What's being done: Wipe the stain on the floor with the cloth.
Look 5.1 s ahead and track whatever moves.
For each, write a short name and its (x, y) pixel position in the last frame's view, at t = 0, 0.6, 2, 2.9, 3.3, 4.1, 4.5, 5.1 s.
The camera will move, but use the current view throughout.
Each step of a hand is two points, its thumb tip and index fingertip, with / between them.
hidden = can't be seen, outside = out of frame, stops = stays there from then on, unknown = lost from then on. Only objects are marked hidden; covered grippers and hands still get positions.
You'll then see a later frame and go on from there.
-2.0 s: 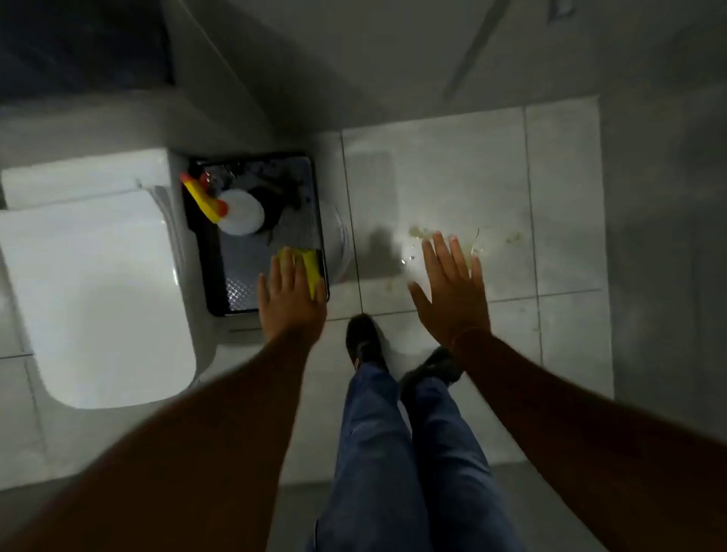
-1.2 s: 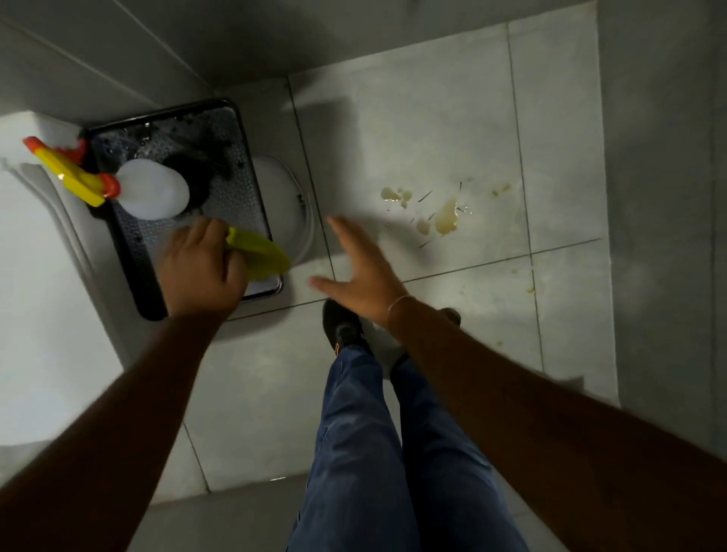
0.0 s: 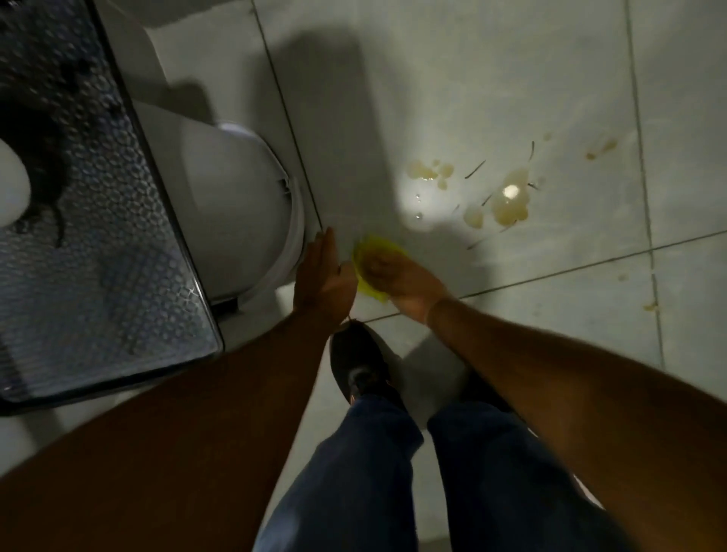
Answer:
yellow cloth: (378, 265) (391, 271) (530, 221) (464, 229) (535, 182) (459, 237) (482, 141) (472, 187)
left hand: (344, 260)/(324, 237) (355, 264)/(341, 231) (398, 256)/(386, 226) (400, 242)/(385, 213) (400, 247)/(385, 218) (398, 235)/(380, 209) (387, 239)/(375, 209) (385, 239)/(372, 221)
right hand: (378, 274)/(367, 253) (417, 296)/(383, 277) (539, 257)/(526, 220) (473, 259)/(452, 242) (530, 212)/(525, 178) (472, 268)/(448, 245) (481, 166)/(471, 137) (478, 211)/(466, 186)

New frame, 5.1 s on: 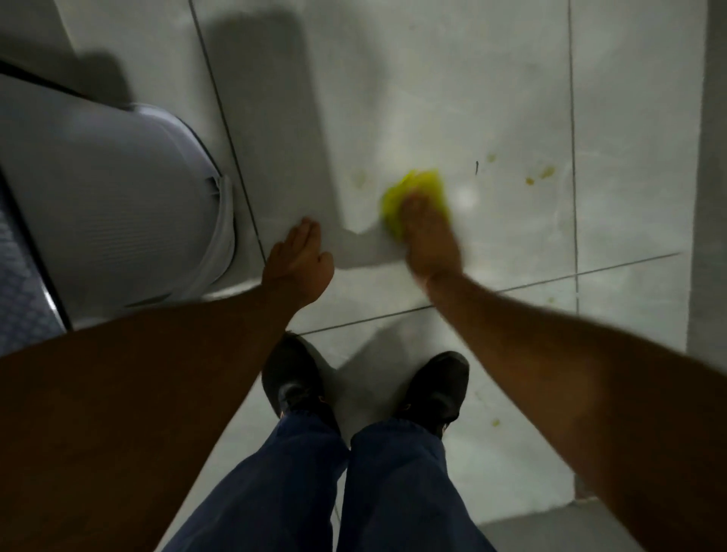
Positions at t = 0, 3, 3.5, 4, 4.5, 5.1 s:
yellow cloth: (415, 204) hidden (488, 137) (513, 165) (437, 265) (411, 243)

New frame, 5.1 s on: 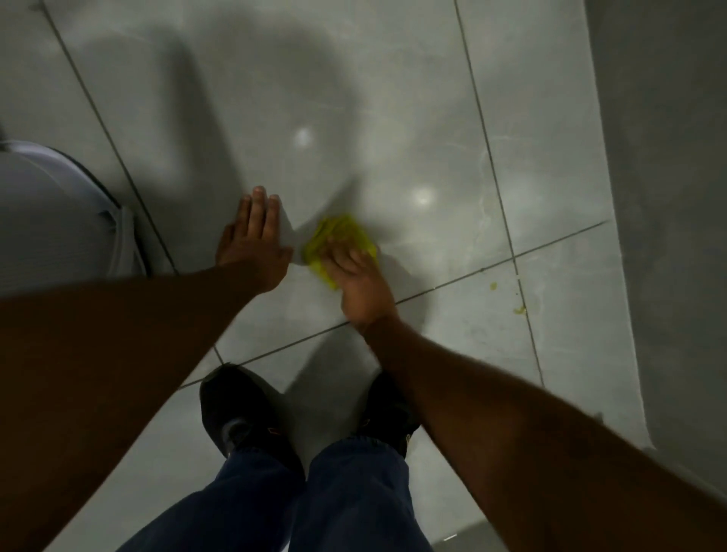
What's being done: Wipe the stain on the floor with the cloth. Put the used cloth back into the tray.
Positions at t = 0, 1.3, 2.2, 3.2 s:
yellow cloth: (340, 249) (410, 193) (232, 361) outside
left hand: (290, 248)/(269, 199) (291, 254)/(275, 212) (152, 498)/(143, 365) outside
right hand: (347, 281)/(323, 254) (393, 224)/(399, 186) (220, 354)/(229, 306) outside

